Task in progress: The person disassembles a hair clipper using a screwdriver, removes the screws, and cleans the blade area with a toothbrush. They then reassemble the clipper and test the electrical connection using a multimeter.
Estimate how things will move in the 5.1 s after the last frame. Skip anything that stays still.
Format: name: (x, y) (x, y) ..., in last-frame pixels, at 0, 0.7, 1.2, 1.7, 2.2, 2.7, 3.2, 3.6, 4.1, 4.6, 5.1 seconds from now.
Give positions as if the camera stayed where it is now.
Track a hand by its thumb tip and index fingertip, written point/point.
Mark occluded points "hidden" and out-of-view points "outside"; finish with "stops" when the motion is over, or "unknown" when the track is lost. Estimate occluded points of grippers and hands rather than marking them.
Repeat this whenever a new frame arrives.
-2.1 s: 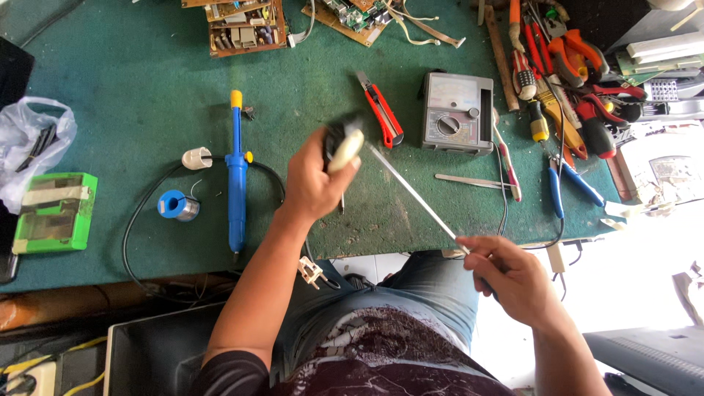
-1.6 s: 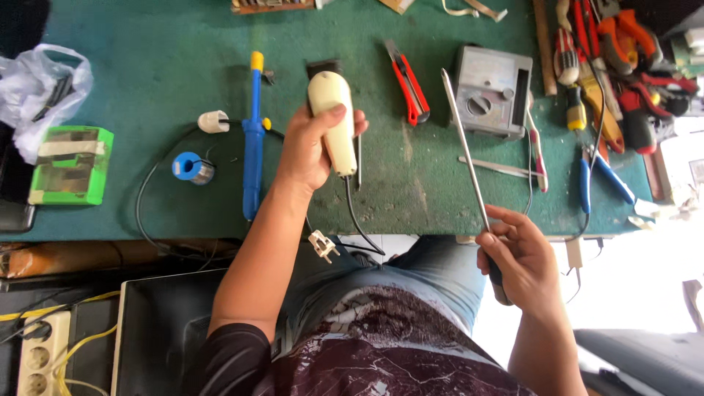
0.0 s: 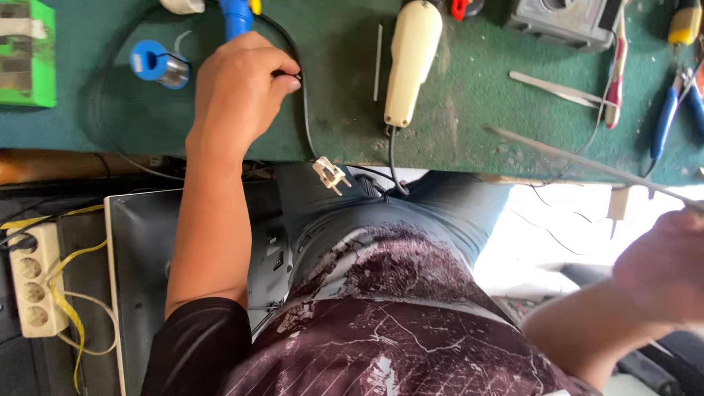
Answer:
cream and black hair clipper: (412, 57) (412, 57) (412, 57) (412, 57) (444, 56) (439, 59) stops
long screwdriver with yellow and black handle: (627, 176) (592, 177) (594, 182) (635, 159) outside outside outside outside (659, 57) (621, 58) (596, 45)
small screw: (297, 76) (389, 117) (396, 111) (442, 118) (510, 109) (498, 121) hidden hidden hidden hidden hidden
left hand: (291, 77)/(294, 72) (386, 126)/(389, 113) (391, 116)/(396, 106) (374, 83)/(428, 78) (434, 105)/(469, 94) (438, 111)/(472, 97) (442, 115)/(478, 95) (442, 120)/(478, 97) (445, 119)/(476, 96) (442, 116)/(473, 96) (438, 111)/(471, 91)
right hand: outside (659, 200)/(677, 197) (650, 212)/(672, 208) outside outside (702, 124)/outside (661, 91)/(690, 95) (642, 67)/(681, 77) (639, 31)/(649, 58) (630, 22)/(624, 47) outside/(615, 42)

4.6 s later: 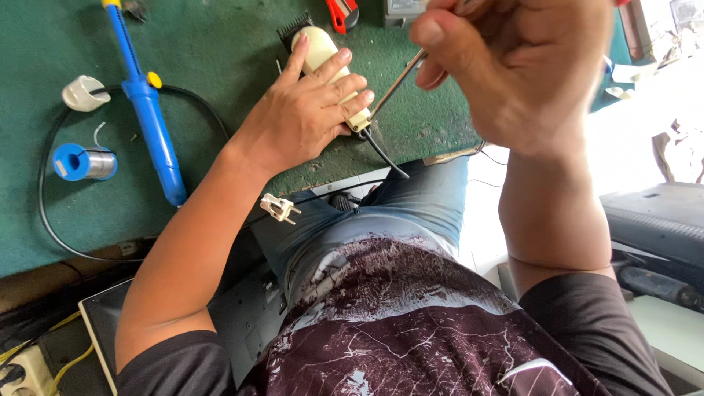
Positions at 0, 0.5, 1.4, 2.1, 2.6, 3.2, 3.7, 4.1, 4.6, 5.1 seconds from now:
long screwdriver with yellow and black handle: (435, 38) (423, 30) (495, 18) (503, 41) (486, 45) (447, 59) (458, 50) (477, 60) outside (397, 18)
left hand: (351, 122)/(369, 96) (347, 119)/(366, 93) (348, 119)/(374, 103) (358, 119)/(377, 104) (359, 118)/(379, 103) (352, 110)/(374, 95) (354, 118)/(372, 93) (357, 119)/(374, 98) (342, 126)/(371, 94) (262, 133)/(263, 115)
right hand: (424, 8)/(434, 28) (516, 28)/(445, 20) outside/(560, 8) (669, 10)/outside (661, 19)/(535, 42) (612, 10)/(522, 63) (481, 21)/(470, 16) (484, 33)/(494, 26) outside (409, 56)/(388, 37)

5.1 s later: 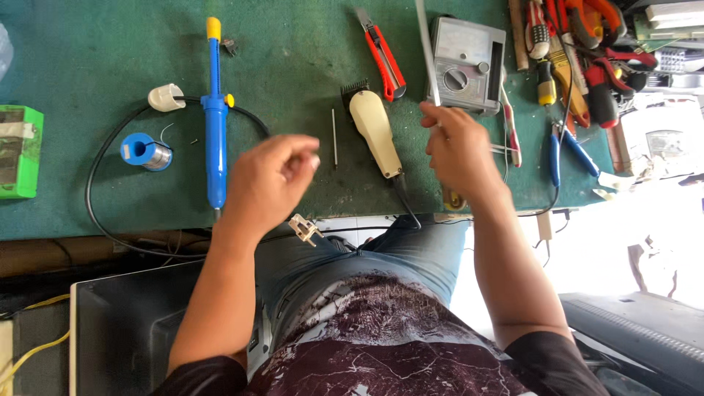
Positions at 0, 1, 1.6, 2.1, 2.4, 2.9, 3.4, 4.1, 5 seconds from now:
cream and black hair clipper: (373, 129) (363, 122) (353, 163) (365, 180) (356, 182) (351, 170) (353, 179) (348, 168) (345, 166)
long screwdriver with yellow and black handle: (437, 99) (424, 114) stops
pink and white toothbrush: (509, 119) (509, 119) (511, 119) (447, 148) (462, 135) (418, 129) (433, 128) (427, 134) (408, 133)
left hand: (313, 160)/(319, 145) (344, 118)/(363, 112) (362, 166)/(362, 149) (373, 192)/(372, 162) (365, 193)/(361, 162) (357, 176)/(353, 150) (364, 184)/(358, 156) (360, 173)/(353, 152) (319, 160)/(379, 157)
right hand: (438, 128)/(424, 111) (363, 165)/(390, 96) (510, 121)/(517, 117) (461, 152)/(455, 146) (465, 139)/(461, 137) (433, 132)/(431, 131) (444, 128)/(443, 135) (431, 146)/(435, 153) (418, 144)/(418, 141)

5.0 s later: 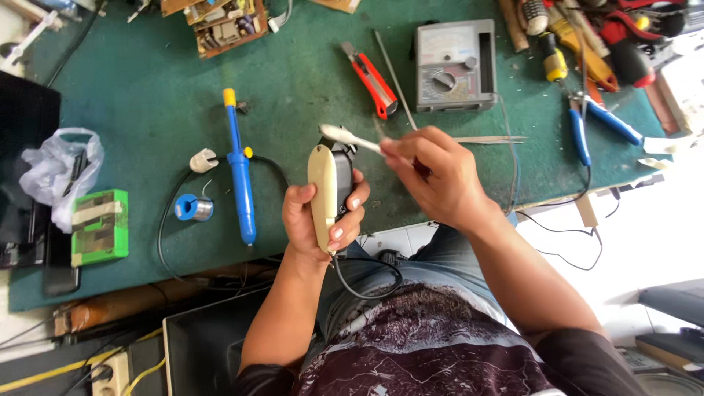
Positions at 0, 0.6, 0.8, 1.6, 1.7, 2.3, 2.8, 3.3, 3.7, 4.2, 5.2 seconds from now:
cream and black hair clipper: (330, 189) (345, 174) (360, 175) (341, 167) (335, 173) (308, 171) (324, 173) (336, 173) (325, 175) (332, 180) (325, 204)
pink and white toothbrush: (380, 148) (425, 141) (416, 140) (477, 130) (429, 163) (387, 192) (381, 174) (385, 170) (384, 184) (389, 193) (373, 157)
left hand: (307, 188)/(361, 174) (357, 195)/(342, 174) (377, 196)/(349, 172) (361, 185)/(339, 160) (348, 177)/(349, 167) (314, 159)/(308, 154) (333, 181)/(312, 166) (350, 191)/(326, 170) (349, 186)/(322, 154) (313, 177)/(346, 156) (289, 184)/(352, 207)
right hand: (391, 156)/(390, 154) (429, 144)/(431, 139) (426, 143)/(427, 141) (433, 152)/(441, 140) (402, 175)/(409, 169) (362, 217)/(365, 192) (358, 204)/(364, 191) (366, 199)/(372, 191) (360, 226)/(364, 201) (362, 239)/(372, 193) (382, 167)/(384, 167)

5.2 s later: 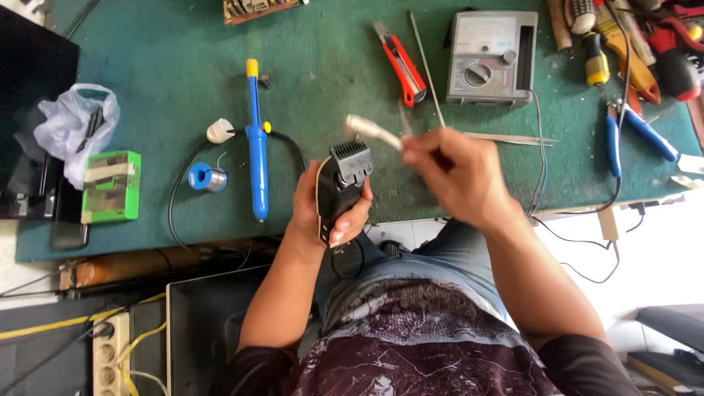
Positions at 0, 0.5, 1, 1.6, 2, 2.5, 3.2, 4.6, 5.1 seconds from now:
cream and black hair clipper: (342, 189) (336, 176) (340, 176) (331, 173) (322, 169) (340, 140) (400, 137) (395, 145) (395, 145)
pink and white toothbrush: (400, 144) (418, 136) (385, 166) (412, 145) (438, 121) (512, 110) stops
blue desoldering pump: (256, 141) (256, 141) (256, 141) (256, 141) (256, 141) (256, 141) (256, 141) (320, 119) (284, 88)
left hand: (307, 165)/(369, 194) (305, 152)/(362, 180) (307, 147)/(364, 166) (302, 138)/(357, 171) (290, 134)/(351, 155) (332, 138)/(350, 131) (281, 177)/(298, 164) (299, 128)/(276, 112) (217, 181)/(195, 161)
right hand: (407, 156)/(409, 156) (420, 151)/(426, 145) (390, 165)/(396, 172) (408, 152)/(411, 150) (450, 127)/(447, 124) (542, 112)/(558, 87) (401, 167)/(418, 117) unknown

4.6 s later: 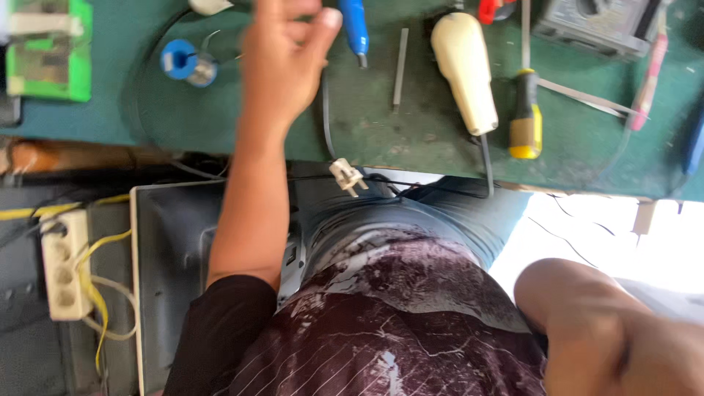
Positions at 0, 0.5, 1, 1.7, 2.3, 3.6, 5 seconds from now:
blue desoldering pump: (351, 11) outside stops
blue spool of solder wire: (187, 64) (155, 68) outside outside stops
two-pin plug insert: (347, 176) (347, 176) (357, 159) (382, 130) outside (440, 67) (411, 118)
white plug housing: (211, 6) (211, 6) (211, 6) outside (212, 50) (377, 86) (374, 124)
left hand: (321, 18)/outside (191, 75)/(157, 38) outside (198, 14)/outside (229, 73)/(219, 28) (405, 105)/(395, 47) (392, 103)/(391, 101)

